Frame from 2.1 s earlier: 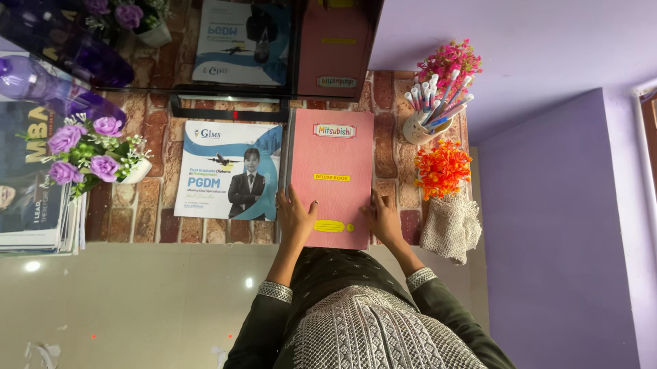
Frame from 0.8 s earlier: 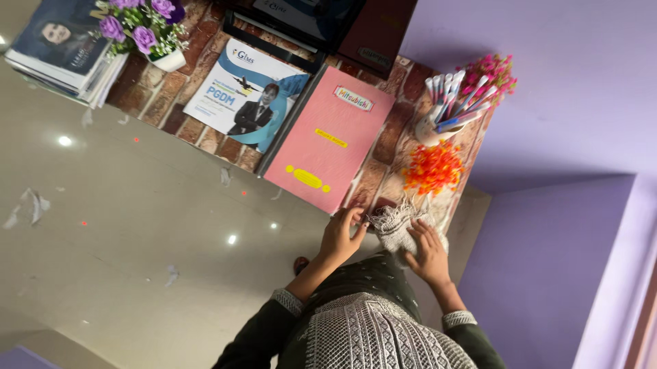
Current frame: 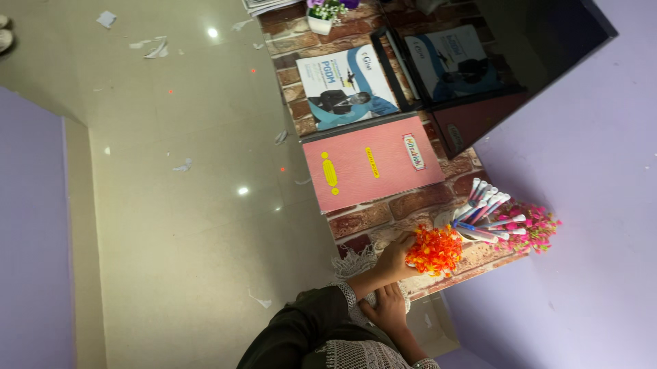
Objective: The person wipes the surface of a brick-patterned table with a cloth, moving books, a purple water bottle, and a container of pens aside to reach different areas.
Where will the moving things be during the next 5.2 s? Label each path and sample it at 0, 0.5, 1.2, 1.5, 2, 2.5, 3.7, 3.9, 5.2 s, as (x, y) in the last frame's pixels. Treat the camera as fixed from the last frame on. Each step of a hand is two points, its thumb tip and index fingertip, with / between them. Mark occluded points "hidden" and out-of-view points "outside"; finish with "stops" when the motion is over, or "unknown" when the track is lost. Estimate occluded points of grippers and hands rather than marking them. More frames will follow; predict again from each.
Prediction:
beige knitted cloth: (368, 282) (373, 288) (424, 257) (398, 251) (419, 247) (391, 261) (417, 237) (405, 261) (393, 268)
orange flower pot: (434, 251) (430, 249) (350, 256) (334, 297) (354, 285) (365, 281) (359, 271) (361, 274) (351, 274)
left hand: (424, 271)/(420, 237) (422, 269)/(423, 241) (360, 271)/(347, 259) (350, 309)/(335, 301) (367, 299)/(355, 290) (378, 295)/(366, 285) (372, 286)/(357, 277) (373, 287)/(359, 278) (364, 282)/(348, 275)
right hand: (363, 302)/(373, 280) (375, 306)/(379, 280) (422, 270)/(422, 247) (386, 265)/(388, 233) (413, 251)/(410, 227) (390, 268)/(376, 250) (411, 251)/(414, 228) (397, 276)/(391, 252) (390, 293)/(379, 269)

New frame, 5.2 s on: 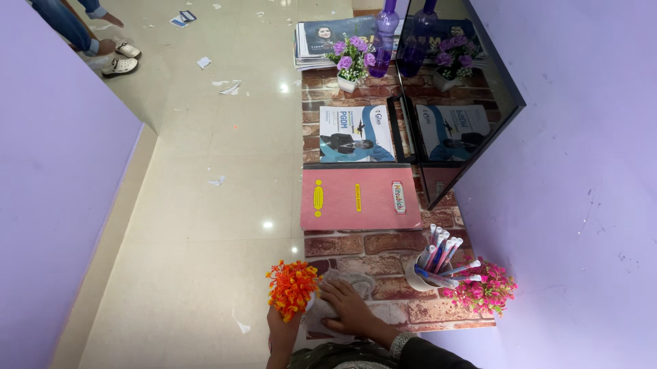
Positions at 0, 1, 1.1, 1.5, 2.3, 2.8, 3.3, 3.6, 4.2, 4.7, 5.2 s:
beige knitted cloth: (337, 300) (373, 306) (374, 304) (366, 308) (402, 327) (375, 305) (409, 271) (421, 307) (434, 318) (440, 328) (450, 326)
orange flower pot: (293, 288) (333, 245) (334, 242) (333, 243) (340, 238) stops
white cup of pens: (430, 269) (430, 269) (430, 269) (430, 269) (427, 270) (402, 256) (385, 241) (383, 243) (396, 250) stops
pink flower pot: (480, 287) (480, 287) (480, 287) (480, 287) (480, 287) (480, 287) (480, 287) (480, 287) (480, 287) (488, 289) (483, 274)
left hand: (303, 301)/(291, 290) (336, 260)/(325, 250) (338, 257)/(326, 247) (337, 259)/(324, 243) (433, 298)/(406, 242) (415, 274)/(391, 243) (398, 259)/(376, 233) (395, 261)/(374, 236) (392, 297)/(367, 281) (479, 300)/(471, 272) (477, 285)/(464, 269)
right hand: (325, 322)/(323, 296) (363, 321)/(369, 298) (363, 320)/(370, 298) (357, 320)/(360, 296) (370, 334)/(379, 310) (364, 310)/(367, 285) (387, 268)/(404, 255) (407, 308)/(422, 295) (427, 328)/(438, 308) (426, 334)/(437, 315) (431, 326)/(442, 304)

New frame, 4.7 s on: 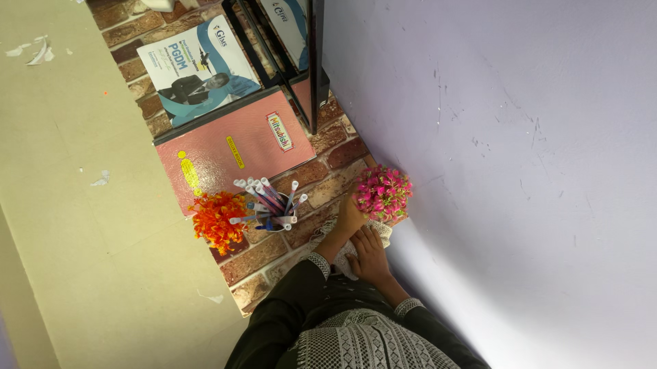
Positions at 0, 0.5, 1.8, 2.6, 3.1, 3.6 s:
beige knitted cloth: (357, 244) (362, 241) (345, 125) (396, 217) (351, 265) (336, 259)
pink flower pot: (383, 194) (368, 190) (344, 225) (366, 184) (372, 176) (367, 187)
left hand: (380, 206)/(367, 182) (368, 201)/(355, 189) (343, 236)/(332, 222) (363, 193)/(350, 177) (373, 191)/(351, 166) (330, 283)/(323, 268)
right hand: (348, 255)/(351, 234) (347, 249)/(350, 225) (339, 124)/(335, 112) (395, 223)/(393, 209) (346, 268)/(337, 254) (338, 264)/(325, 250)

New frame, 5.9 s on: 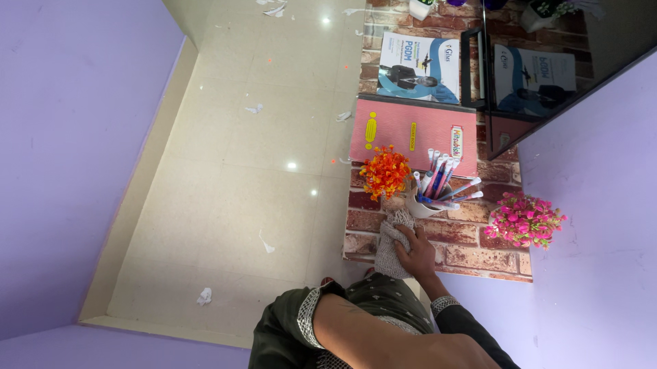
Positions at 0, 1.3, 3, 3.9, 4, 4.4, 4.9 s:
beige knitted cloth: (398, 246) (468, 272) (416, 268) (393, 260) (369, 259) (365, 261) (373, 259)
left hand: outside (313, 297)/(314, 301) (305, 306)/(303, 311) (306, 308)/(304, 311) (309, 307)/(306, 310) (309, 312)/(308, 314) (308, 314)/(306, 317)
right hand: (397, 244)/(399, 228) (454, 270)/(464, 254) (402, 283)/(402, 268) (377, 281)/(374, 265) (358, 280)/(354, 264) (357, 282)/(352, 267) (358, 279)/(358, 262)

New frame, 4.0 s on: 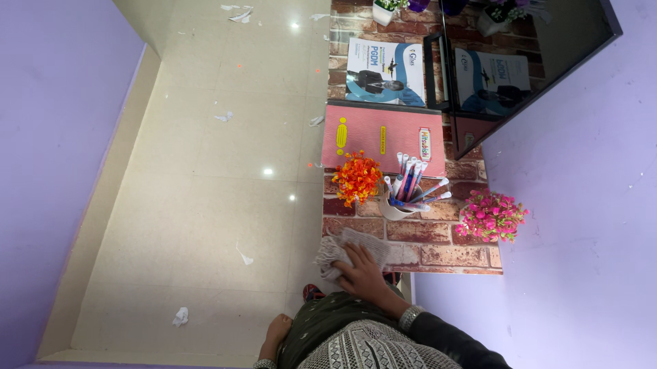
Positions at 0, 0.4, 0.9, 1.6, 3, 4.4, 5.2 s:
beige knitted cloth: (351, 256) (347, 258) (355, 256) (403, 268) (468, 272) (477, 270) (361, 253)
right hand: (341, 278)/(336, 263) (341, 280)/(335, 266) (341, 277)/(340, 260) (384, 289)/(385, 275) (455, 269)/(463, 263) (470, 259)/(481, 255) (338, 262)/(345, 248)

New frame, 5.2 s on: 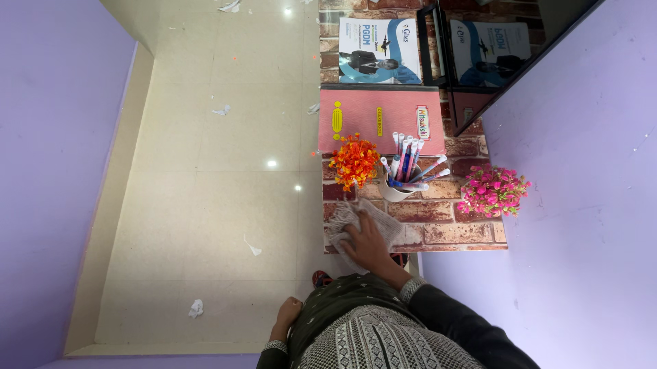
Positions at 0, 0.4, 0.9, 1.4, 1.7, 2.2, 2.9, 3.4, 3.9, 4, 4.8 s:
beige knitted cloth: (363, 232) (334, 223) (334, 213) (386, 245) (457, 251) (451, 249) (478, 175) (475, 148) (472, 159) (475, 174) (476, 192)
pink flower pot: (494, 191) (494, 191) (494, 191) (494, 191) (494, 191) (511, 190) (502, 169) (487, 190) (473, 195) (466, 201) (465, 199)
left hand: (303, 295)/(301, 297) (301, 295)/(300, 299) (294, 299)/(293, 302) (312, 293)/(305, 298) (394, 274)/(382, 272) (482, 221)/(476, 183) (473, 195)/(470, 184) (463, 217)/(459, 200) (450, 222)/(449, 205) (444, 224)/(442, 210) (443, 222)/(443, 205)
right hand: (342, 242)/(348, 228) (325, 247)/(328, 234) (320, 230)/(323, 218) (373, 261)/(378, 252) (434, 253)/(443, 247) (426, 259)/(429, 247) (465, 204)/(468, 192) (470, 143)/(482, 126) (466, 156)/(478, 140) (468, 172)/(482, 157) (459, 196)/(472, 179)

